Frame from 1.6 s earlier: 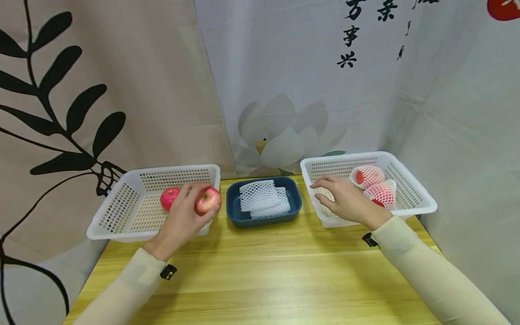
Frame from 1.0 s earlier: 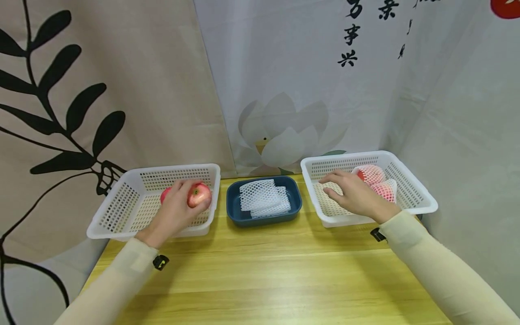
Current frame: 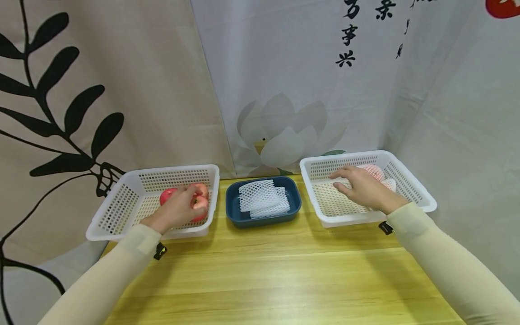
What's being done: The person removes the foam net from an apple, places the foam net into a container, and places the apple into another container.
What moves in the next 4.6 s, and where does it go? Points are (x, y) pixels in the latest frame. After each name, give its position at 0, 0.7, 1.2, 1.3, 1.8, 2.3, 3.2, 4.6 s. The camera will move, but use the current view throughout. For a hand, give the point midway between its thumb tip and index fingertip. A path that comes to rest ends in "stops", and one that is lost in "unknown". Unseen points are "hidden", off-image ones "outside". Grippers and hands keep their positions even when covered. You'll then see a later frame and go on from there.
red apple: (371, 173) (371, 173) (371, 173) (371, 173) (371, 173) (361, 176) stops
white foam net sleeve: (371, 172) (371, 172) (371, 172) (371, 172) (371, 172) (355, 177) stops
left hand: (199, 200) (200, 207) (202, 195) (204, 193) (219, 193) (242, 198) (281, 206) (313, 197)
right hand: (327, 182) (330, 181) (334, 177) (335, 177) (341, 174) (347, 171) (351, 172) (358, 177)

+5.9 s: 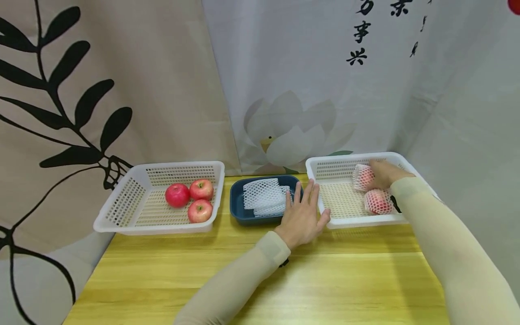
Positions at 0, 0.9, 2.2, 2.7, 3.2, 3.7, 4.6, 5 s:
red apple: (366, 178) (362, 178) (353, 169) (348, 168) (343, 166) (334, 169) (332, 176) (332, 180)
white foam net sleeve: (364, 178) (359, 178) (349, 169) (345, 168) (340, 167) (331, 169) (329, 176) (329, 180)
right hand: (362, 181) (357, 179) (346, 171) (341, 169) (334, 168) (326, 171) (324, 177) (324, 179)

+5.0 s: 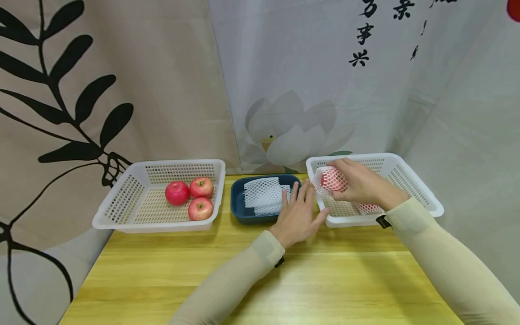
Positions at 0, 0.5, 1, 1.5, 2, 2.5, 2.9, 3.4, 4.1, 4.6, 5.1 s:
red apple: (332, 180) (328, 184) (322, 189) (318, 194) (307, 205) (296, 218) (291, 229) (286, 240) stops
white foam net sleeve: (329, 180) (325, 184) (318, 189) (314, 194) (303, 205) (292, 218) (287, 229) (282, 240) stops
left hand: (315, 195) (309, 196) (300, 200) (287, 203) (276, 209) (268, 217) (263, 226) (261, 234) (262, 237) stops
right hand: (325, 179) (321, 184) (315, 189) (310, 193) (298, 204) (288, 216) (283, 228) (278, 238) stops

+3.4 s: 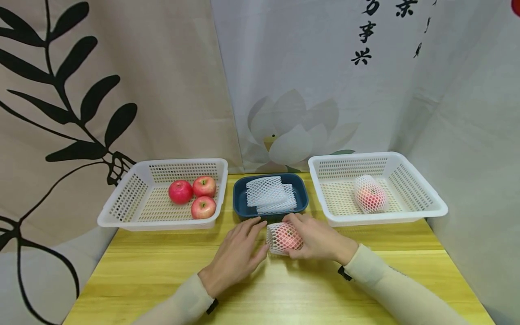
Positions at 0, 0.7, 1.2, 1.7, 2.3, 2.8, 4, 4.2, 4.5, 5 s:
red apple: (288, 238) (289, 238) (288, 238) (288, 240) (284, 242) (279, 245) (275, 237) (274, 234) (271, 229) (270, 230)
white foam net sleeve: (284, 238) (285, 238) (284, 238) (284, 240) (285, 241) (288, 244) (286, 235) (285, 232) (284, 228) (283, 228)
left hand: (263, 232) (264, 235) (264, 237) (266, 238) (274, 237) (279, 243) (277, 234) (276, 231) (273, 226) (271, 227)
right hand: (280, 236) (280, 235) (280, 237) (280, 238) (279, 242) (276, 242) (274, 232) (276, 230) (281, 228) (290, 225)

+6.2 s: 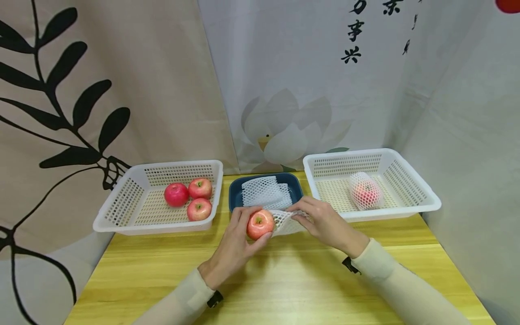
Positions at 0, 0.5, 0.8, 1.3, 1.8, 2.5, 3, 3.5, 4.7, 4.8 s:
red apple: (261, 225) (260, 226) (261, 230) (264, 232) (264, 234) (265, 235) (266, 235) (264, 234) (248, 221) (244, 219)
white foam net sleeve: (285, 221) (284, 201) (278, 194) (275, 182) (272, 186) (274, 192) (274, 193) (279, 189) stops
left hand: (261, 221) (261, 223) (265, 227) (267, 230) (267, 231) (268, 232) (268, 233) (268, 232) (249, 217) (246, 215)
right hand: (285, 215) (295, 198) (291, 187) (283, 170) (276, 180) (277, 200) (277, 201) (280, 200) (288, 200) (291, 199)

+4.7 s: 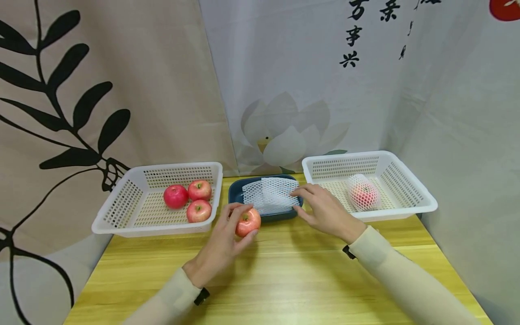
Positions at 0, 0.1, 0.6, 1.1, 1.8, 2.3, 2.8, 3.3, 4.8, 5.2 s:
red apple: (248, 222) (244, 220) (232, 214) (217, 206) (196, 199) (179, 196) (165, 195) (169, 207) (179, 217) hidden
left hand: (249, 218) (246, 217) (234, 210) (218, 201) (196, 193) (179, 191) (165, 190) (169, 200) (187, 194) (205, 193)
right hand: (287, 202) (290, 201) (302, 198) (311, 194) (323, 189) (329, 185) (334, 184) (336, 179) (338, 177) (341, 179)

